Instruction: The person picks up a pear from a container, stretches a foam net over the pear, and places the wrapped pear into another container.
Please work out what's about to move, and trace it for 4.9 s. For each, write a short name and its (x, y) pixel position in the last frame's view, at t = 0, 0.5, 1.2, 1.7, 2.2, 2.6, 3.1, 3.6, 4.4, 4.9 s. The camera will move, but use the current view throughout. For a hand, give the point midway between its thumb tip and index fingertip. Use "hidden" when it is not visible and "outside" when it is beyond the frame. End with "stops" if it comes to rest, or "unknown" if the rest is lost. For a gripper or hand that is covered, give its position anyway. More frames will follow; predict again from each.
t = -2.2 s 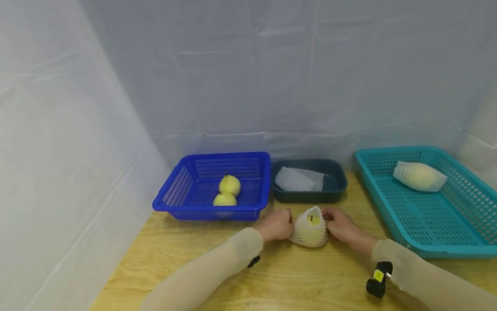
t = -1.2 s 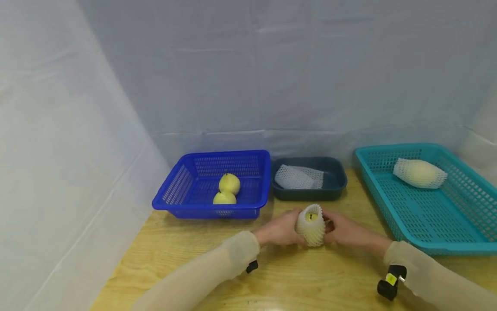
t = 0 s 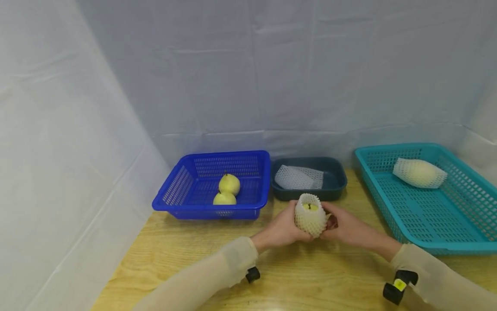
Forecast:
left hand: (301, 219) (300, 215) (304, 210) (300, 206) (297, 209) (301, 209) (303, 204) (300, 209) (304, 208) (304, 212)
right hand: (307, 216) (306, 210) (306, 207) (305, 207) (306, 204) (307, 204) (306, 205) (310, 203) (307, 210) (308, 213)

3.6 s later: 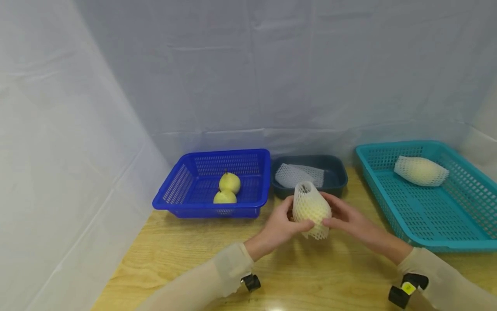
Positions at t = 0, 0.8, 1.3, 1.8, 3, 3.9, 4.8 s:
right hand: (310, 202) (307, 209) (309, 212) (305, 212) (311, 207) stops

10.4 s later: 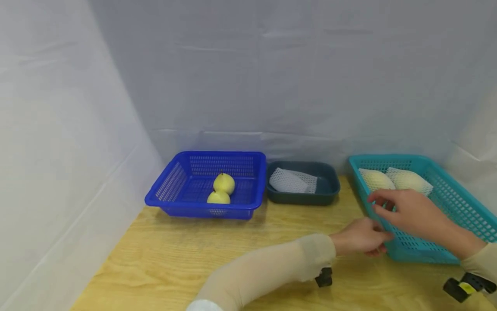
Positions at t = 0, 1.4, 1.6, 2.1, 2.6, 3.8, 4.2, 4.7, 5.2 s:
left hand: (379, 237) (286, 223) (267, 218) (213, 202) (173, 188) (152, 197) stops
right hand: (359, 203) (332, 233) (328, 235) (325, 237) (323, 240) (299, 224) (268, 208) (247, 188) (234, 182)

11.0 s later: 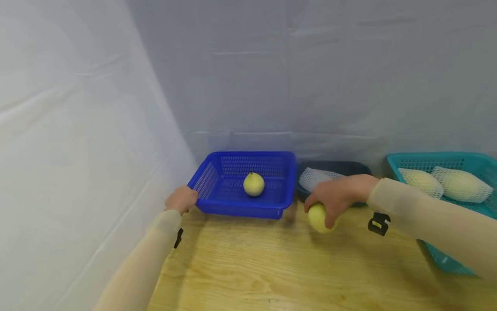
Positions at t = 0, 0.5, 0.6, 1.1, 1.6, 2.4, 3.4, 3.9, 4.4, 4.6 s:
white foam net: (315, 179) (315, 179) (315, 179) (315, 179) (315, 179) (315, 179) (318, 179) (323, 166) (333, 168) (331, 178)

